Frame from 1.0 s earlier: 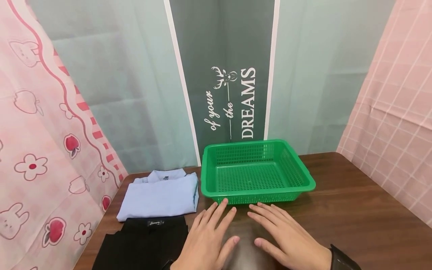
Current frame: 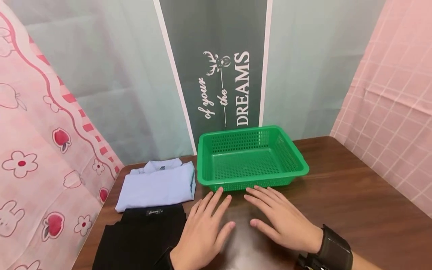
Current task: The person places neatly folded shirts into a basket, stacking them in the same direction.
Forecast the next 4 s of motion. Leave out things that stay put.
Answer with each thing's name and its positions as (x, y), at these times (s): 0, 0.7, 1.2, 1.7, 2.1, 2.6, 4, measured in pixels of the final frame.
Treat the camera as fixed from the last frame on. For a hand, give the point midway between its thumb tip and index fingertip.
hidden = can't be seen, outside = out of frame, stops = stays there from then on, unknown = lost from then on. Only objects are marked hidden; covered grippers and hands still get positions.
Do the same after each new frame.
folded black shirt: (140, 241) (140, 241) (140, 241) (140, 241) (140, 241) (144, 238) (182, 239)
left hand: (237, 210) (235, 207) (232, 204) (159, 169) (139, 181) (134, 213) (172, 234)
right hand: (252, 210) (247, 209) (246, 210) (242, 207) (240, 209) (238, 210) (240, 214)

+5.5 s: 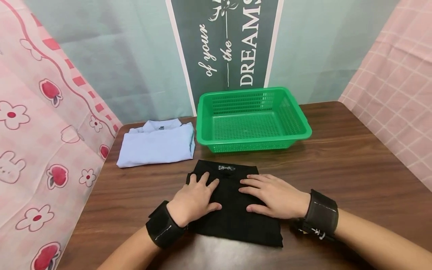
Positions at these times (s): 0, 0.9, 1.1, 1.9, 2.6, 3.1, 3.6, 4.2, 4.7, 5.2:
folded black shirt: (234, 202) (241, 202) (242, 202) (242, 203) (242, 203) (243, 203) (245, 192) (245, 183) (245, 182) (253, 126)
left hand: (223, 195) (220, 174) (223, 176) (223, 178) (223, 179) (221, 180) (225, 167) (224, 157) (224, 156) (223, 102)
right hand: (247, 201) (261, 179) (260, 178) (260, 176) (260, 179) (261, 179) (266, 162) (266, 153) (269, 152) (292, 101)

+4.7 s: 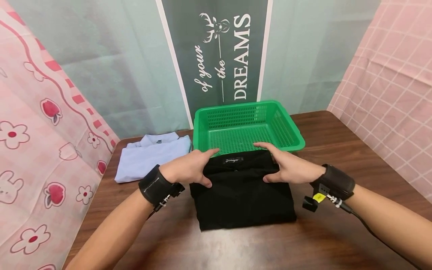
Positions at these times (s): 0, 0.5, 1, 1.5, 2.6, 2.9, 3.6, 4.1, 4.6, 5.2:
folded black shirt: (242, 191) (246, 137) (247, 113) (243, 123) (243, 134) stops
left hand: (221, 166) (218, 116) (223, 92) (224, 103) (226, 124) (227, 127) (226, 126) (226, 127) (226, 132) (231, 133)
right hand: (263, 161) (281, 113) (277, 91) (269, 107) (265, 124) (265, 125) (263, 128) (262, 135) (261, 137) (260, 133)

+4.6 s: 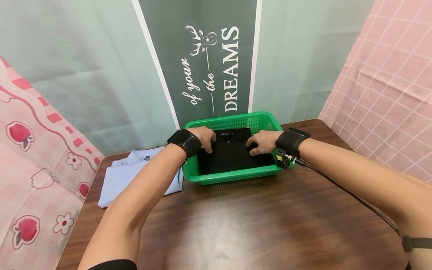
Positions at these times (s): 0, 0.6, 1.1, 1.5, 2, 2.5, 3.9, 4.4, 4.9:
folded light blue collared shirt: (128, 177) (128, 177) (128, 177) (128, 177) (128, 177) (128, 177) (145, 176) (148, 179) (151, 192)
left hand: (217, 145) (221, 147) (231, 145) (220, 144) (208, 173) (209, 199) (135, 176) (139, 183) (142, 197)
right hand: (253, 150) (252, 146) (253, 134) (266, 144) (262, 173) (246, 206) (237, 218) stops

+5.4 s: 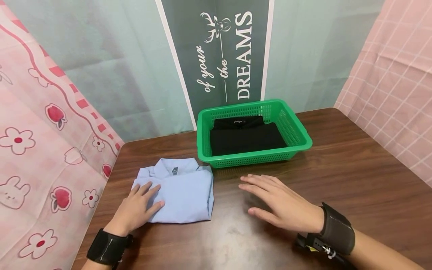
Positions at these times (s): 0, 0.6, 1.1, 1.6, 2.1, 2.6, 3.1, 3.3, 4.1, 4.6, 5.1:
folded light blue collared shirt: (175, 193) (200, 209) (228, 215) (241, 210) (240, 203) (240, 201) (242, 198) (243, 201) (241, 200) (240, 202) (243, 204)
left hand: (164, 197) (189, 212) (219, 222) (221, 228) (216, 227) (215, 230) (219, 232) (219, 230) (217, 224) (218, 232) (211, 189)
right hand: (248, 201) (244, 209) (252, 222) (272, 211) (278, 220) (277, 225) (279, 223) (282, 229) (277, 228) (277, 231) (280, 189)

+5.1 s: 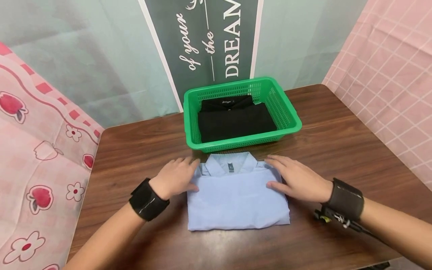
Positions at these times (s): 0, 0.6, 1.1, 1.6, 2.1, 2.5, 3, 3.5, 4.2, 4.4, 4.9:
folded light blue collared shirt: (237, 196) (237, 199) (238, 205) (239, 193) (242, 158) (246, 140) (244, 100) (244, 113) (242, 115) stops
left hand: (203, 178) (206, 181) (204, 193) (200, 186) (201, 157) (200, 137) (201, 96) (209, 111) (211, 114) (209, 111) (210, 109)
right hand: (272, 175) (266, 177) (269, 187) (273, 183) (289, 156) (296, 132) (292, 90) (286, 104) (280, 105) (276, 102) (271, 97)

